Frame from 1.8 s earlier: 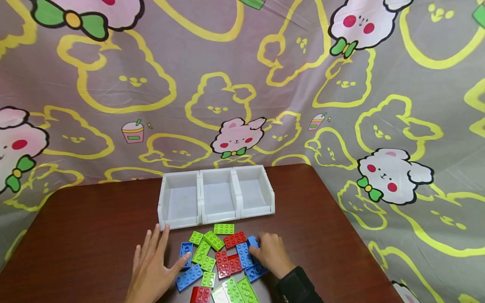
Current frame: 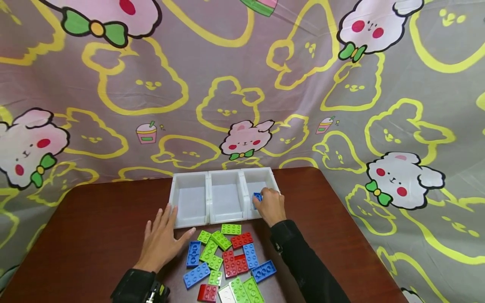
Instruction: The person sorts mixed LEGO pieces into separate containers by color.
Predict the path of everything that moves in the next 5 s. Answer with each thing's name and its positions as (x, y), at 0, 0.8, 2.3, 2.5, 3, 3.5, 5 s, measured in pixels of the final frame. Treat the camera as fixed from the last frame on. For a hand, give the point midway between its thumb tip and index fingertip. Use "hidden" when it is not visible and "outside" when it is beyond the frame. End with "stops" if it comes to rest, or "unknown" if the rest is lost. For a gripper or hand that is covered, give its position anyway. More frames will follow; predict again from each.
green rectangular LEGO brick: (221, 241) (221, 241) (218, 229) (225, 210) (223, 200) (225, 207) (227, 207)
right hand: (254, 197) (236, 238) (220, 236) (224, 219) (222, 206) (224, 207) (266, 184)

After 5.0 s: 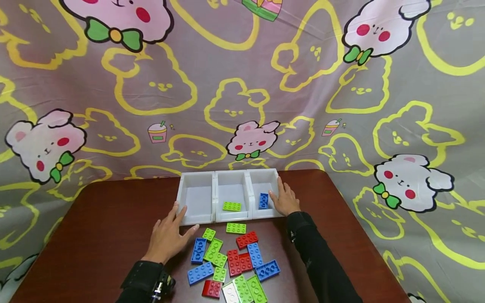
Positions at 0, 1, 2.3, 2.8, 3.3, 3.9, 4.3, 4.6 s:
red rectangular LEGO brick: (247, 240) (249, 238) (192, 205) (197, 204) stops
blue rectangular LEGO brick: (199, 250) (199, 250) (199, 250) (199, 250) (199, 250) (200, 244) (201, 237) (208, 225)
left hand: (188, 216) (245, 249) (195, 209) (196, 212) (204, 224) (200, 242) (200, 232) (208, 223)

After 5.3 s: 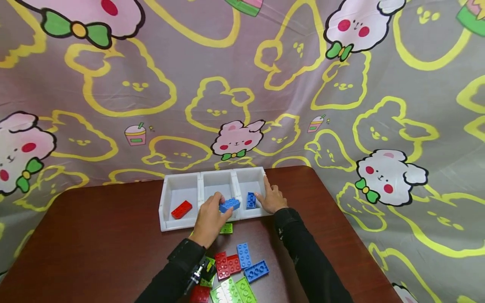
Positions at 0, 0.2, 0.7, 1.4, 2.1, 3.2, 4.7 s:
blue rectangular LEGO brick: (251, 200) (251, 200) (251, 200) (251, 200) (250, 198) (250, 190) (250, 190)
blue rectangular LEGO brick: (230, 205) (241, 200) (257, 202) (257, 202) (254, 204) stops
red LEGO brick: (234, 263) (234, 263) (234, 263) (234, 263) (234, 263) (234, 263) (215, 227)
left hand: (225, 207) (236, 202) (238, 198) (166, 195) (171, 200) stops
right hand: (257, 185) (258, 183) (259, 183) (258, 182) (250, 207) (231, 245) (208, 228)

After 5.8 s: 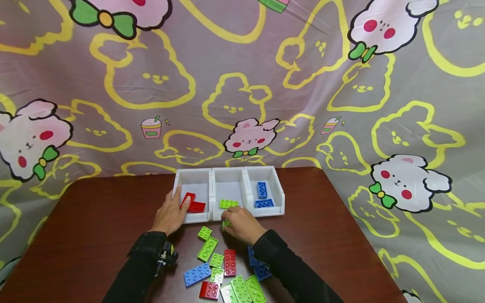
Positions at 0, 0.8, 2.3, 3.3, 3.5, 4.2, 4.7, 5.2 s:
green rectangular LEGO brick: (227, 224) (235, 236) (229, 201) stops
light blue rectangular LEGO brick: (253, 256) (253, 256) (253, 256) (252, 250) (248, 246) (260, 213) (258, 195) (255, 189)
right hand: (219, 223) (235, 239) (239, 223) (246, 251) (244, 249) (257, 215) (256, 195) (252, 197)

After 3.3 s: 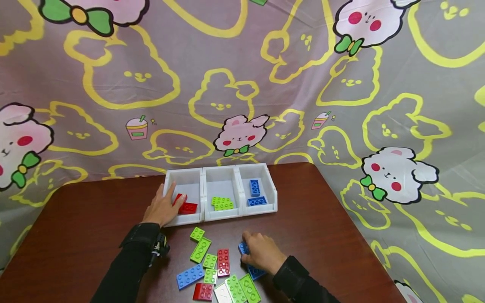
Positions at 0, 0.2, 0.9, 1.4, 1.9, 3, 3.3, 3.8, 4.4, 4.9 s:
light blue rectangular LEGO brick: (244, 249) (240, 246) (251, 211) (249, 193) (245, 188) stops
light blue rectangular LEGO brick: (190, 276) (190, 276) (190, 276) (190, 276) (190, 276) (189, 273) (209, 232) (252, 189) stops
right hand: (239, 250) (237, 248) (249, 213) (248, 193) (244, 195) (190, 272) (208, 233) (251, 192) (239, 196) (204, 260)

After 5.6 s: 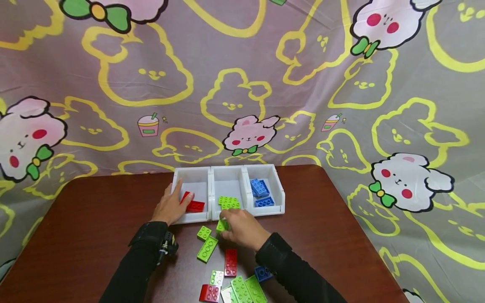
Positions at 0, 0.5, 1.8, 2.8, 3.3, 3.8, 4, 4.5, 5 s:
small square green LEGO brick: (222, 226) (224, 200) (232, 183) stops
green rectangular LEGO brick: (207, 248) hidden (204, 254) (225, 198) (226, 197) (231, 196) (231, 196) (231, 196) hidden
small square green LEGO brick: (204, 233) (204, 233) (204, 233) (204, 233) (204, 233) (204, 234) (202, 238) (219, 217) (221, 200)
right hand: (217, 227) (227, 195) (201, 256) (224, 194) (226, 198) (203, 233) (199, 242) (212, 219) (215, 199)

